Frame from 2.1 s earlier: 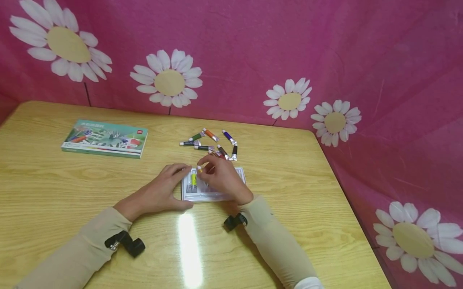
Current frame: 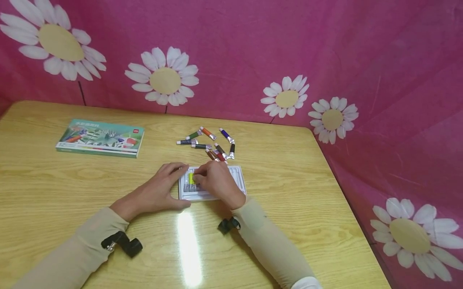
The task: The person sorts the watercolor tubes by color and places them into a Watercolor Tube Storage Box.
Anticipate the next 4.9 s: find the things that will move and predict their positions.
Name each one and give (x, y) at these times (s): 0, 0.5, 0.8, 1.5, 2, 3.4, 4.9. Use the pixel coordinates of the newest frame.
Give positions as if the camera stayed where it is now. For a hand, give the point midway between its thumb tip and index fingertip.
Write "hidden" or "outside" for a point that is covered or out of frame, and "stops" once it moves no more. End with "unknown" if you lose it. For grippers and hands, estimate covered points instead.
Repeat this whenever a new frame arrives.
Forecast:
right hand: (198, 174) (198, 174) (198, 174) (200, 172) (202, 171) (228, 153) (237, 145)

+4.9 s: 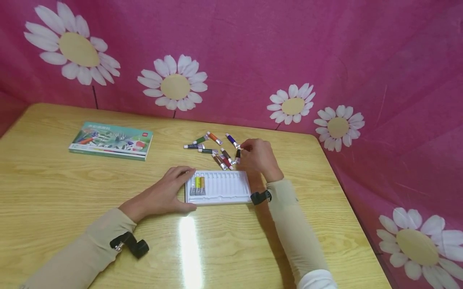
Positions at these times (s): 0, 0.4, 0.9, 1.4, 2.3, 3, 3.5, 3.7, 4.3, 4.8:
right hand: (243, 150) (241, 153) (235, 155) (234, 158) (235, 156) (230, 139) (218, 136) stops

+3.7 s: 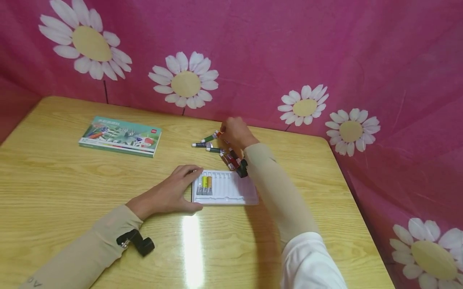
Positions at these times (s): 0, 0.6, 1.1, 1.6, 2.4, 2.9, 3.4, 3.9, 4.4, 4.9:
orange paint tube: (222, 133) (224, 133) (226, 133) (232, 138) (219, 167) (215, 179) stops
right hand: (224, 136) (225, 137) (224, 137) (232, 138) (221, 164) (217, 173) (216, 177) stops

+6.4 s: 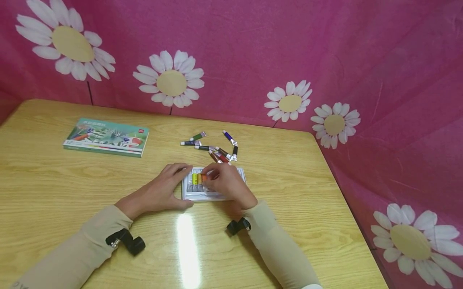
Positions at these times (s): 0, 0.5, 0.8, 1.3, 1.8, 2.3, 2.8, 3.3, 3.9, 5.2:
right hand: (207, 177) (206, 181) (207, 181) (210, 176) (209, 179) (207, 180) (206, 179) (207, 179) (214, 169) (224, 161)

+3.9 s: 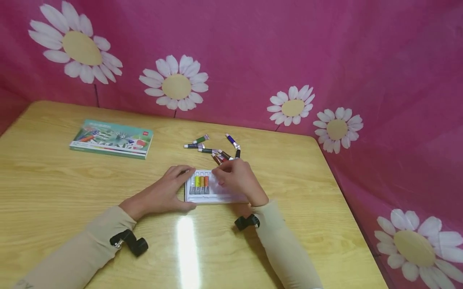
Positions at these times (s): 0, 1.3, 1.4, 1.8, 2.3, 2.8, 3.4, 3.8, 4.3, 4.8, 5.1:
red paint tube: (225, 160) (225, 161) (225, 161) (224, 163) (223, 157) (223, 157) (217, 164) (215, 170) (212, 177) (210, 181) (211, 181)
right hand: (217, 171) (227, 164) (227, 165) (223, 166) (223, 156) (222, 159) (218, 162) (217, 170) (214, 174) stops

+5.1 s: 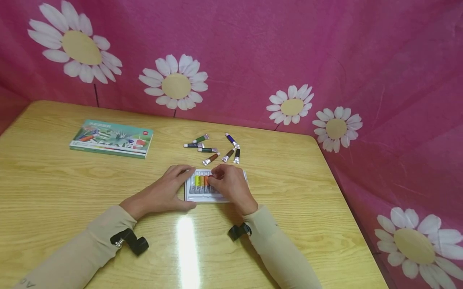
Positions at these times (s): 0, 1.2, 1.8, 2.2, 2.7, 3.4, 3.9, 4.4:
right hand: (213, 176) (212, 178) (212, 177) (213, 174) (216, 172) (229, 157) (236, 145) (235, 137)

